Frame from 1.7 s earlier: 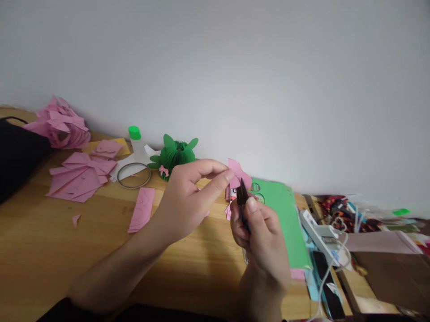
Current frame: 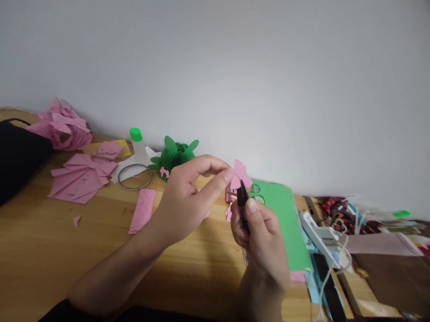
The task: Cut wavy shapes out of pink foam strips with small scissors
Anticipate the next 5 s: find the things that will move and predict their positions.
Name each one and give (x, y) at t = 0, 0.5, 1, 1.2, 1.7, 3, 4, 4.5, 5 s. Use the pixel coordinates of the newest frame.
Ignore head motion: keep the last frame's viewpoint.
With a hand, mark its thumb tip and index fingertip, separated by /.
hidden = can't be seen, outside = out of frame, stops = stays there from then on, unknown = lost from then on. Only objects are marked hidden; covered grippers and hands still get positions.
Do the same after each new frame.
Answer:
small black thread snips: (243, 199) (242, 201) (242, 201) (242, 201) (241, 202) (240, 205) (239, 205) (237, 208) (251, 215)
small wavy pink foam piece: (239, 176) (239, 178) (238, 179) (238, 179) (237, 181) (234, 188) (234, 190) (229, 199) (241, 208)
left hand: (231, 172)/(232, 181) (235, 182)/(236, 197) (234, 181)/(234, 195) (234, 182)/(234, 196) (234, 185)/(233, 197) (231, 190)/(230, 203) (233, 190)/(228, 206) (231, 198)/(227, 212) (243, 205)/(237, 219)
right hand: (247, 198)/(234, 225) (247, 200)/(235, 227) (247, 201)/(235, 228) (246, 200)/(236, 228) (245, 201)/(238, 230) (242, 202)/(238, 229) (241, 202)/(235, 227) (238, 206)/(236, 230) (254, 212)/(252, 239)

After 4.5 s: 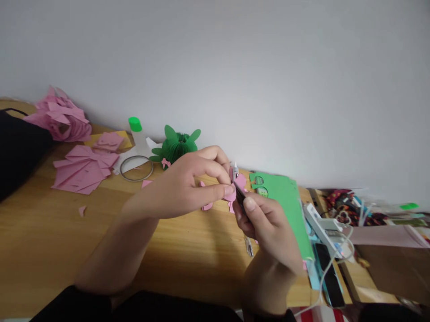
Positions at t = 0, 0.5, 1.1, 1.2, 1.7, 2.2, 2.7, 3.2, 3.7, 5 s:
small black thread snips: (241, 199) (255, 206) (275, 220) (272, 218) (275, 215) (274, 212) (217, 191) (215, 192) (212, 194) (210, 195)
small wavy pink foam piece: (233, 190) (246, 200) (256, 218) (252, 214) (246, 201) (207, 171) (206, 191) stops
left hand: (235, 189)/(231, 203) (248, 196)/(242, 210) (263, 210)/(261, 213) (260, 208)/(256, 212) (255, 199)/(252, 192) (208, 172)/(209, 173) (193, 185)/(201, 181) (199, 187)/(203, 190) (197, 186)/(204, 186) (199, 186)/(204, 185)
right hand: (243, 197)/(240, 221) (259, 203)/(256, 230) (280, 212)/(269, 228) (281, 209)/(266, 222) (264, 213)/(262, 220) (264, 211)/(262, 218) (213, 194)/(206, 193) (210, 194)/(210, 200) (204, 199)/(207, 198) (203, 200)/(205, 194)

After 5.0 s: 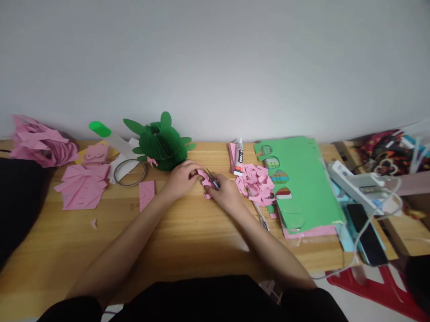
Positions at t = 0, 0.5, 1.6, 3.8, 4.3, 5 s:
small black thread snips: (213, 180) (214, 178) (182, 230) (181, 196) (257, 181) (192, 189)
left hand: (198, 174)/(204, 171) (189, 179)/(195, 172) (150, 189)/(145, 181) (147, 174)/(150, 168) (88, 190)/(109, 221) (117, 149)/(143, 175)
right hand: (207, 187)/(208, 180) (205, 185)/(208, 182) (175, 234)/(180, 245) (167, 199)/(168, 195) (197, 188)/(210, 189) (200, 178)/(184, 201)

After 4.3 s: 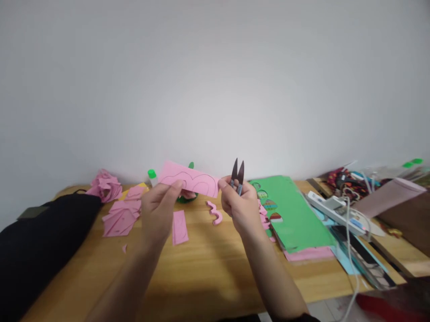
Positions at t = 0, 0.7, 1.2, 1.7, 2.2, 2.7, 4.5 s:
small black thread snips: (237, 178) (215, 185) (222, 183) (222, 182) (221, 182) (221, 182) (233, 205)
pink foam strip with drawn wavy lines: (189, 179) (188, 162) (193, 169) (192, 169) (193, 169) (194, 169) (205, 191)
left hand: (182, 183)/(183, 198) (194, 169)/(199, 178) (196, 175)/(206, 178) (197, 175)/(205, 179) (197, 175)/(206, 181) (197, 175)/(203, 183) (221, 193)/(218, 210)
right hand: (218, 180)/(221, 187) (218, 176)/(210, 195) (226, 177)/(213, 195) (226, 177)/(214, 195) (225, 176)/(214, 195) (225, 176)/(215, 195) (239, 201)/(224, 219)

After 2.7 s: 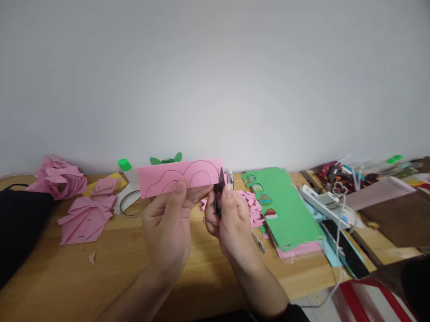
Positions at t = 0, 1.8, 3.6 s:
small black thread snips: (220, 189) (237, 224) (238, 226)
pink foam strip with drawn wavy lines: (180, 177) (195, 205) (187, 204)
left hand: (185, 180)/(194, 194) (220, 206)/(215, 230) (223, 204)/(213, 225)
right hand: (227, 182)/(210, 205) (247, 221)/(223, 241) (252, 223)/(227, 243)

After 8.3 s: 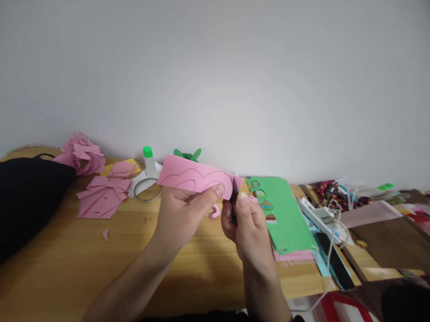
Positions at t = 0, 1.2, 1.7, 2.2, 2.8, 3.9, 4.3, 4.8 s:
pink foam strip with drawn wavy lines: (200, 177) (202, 170) (206, 166) (209, 169) (210, 170) (215, 172) (220, 177) (221, 176)
left hand: (221, 185)/(221, 199) (217, 189)/(210, 217) (211, 181)/(207, 209) (210, 184)/(203, 210) (212, 184)/(204, 211) (211, 184)/(208, 207) (212, 188)/(210, 209) (214, 186)/(210, 209)
right hand: (238, 192)/(229, 218) (237, 195)/(231, 221) (238, 195)/(232, 220) (239, 195)/(232, 221) (238, 196)/(233, 223) stops

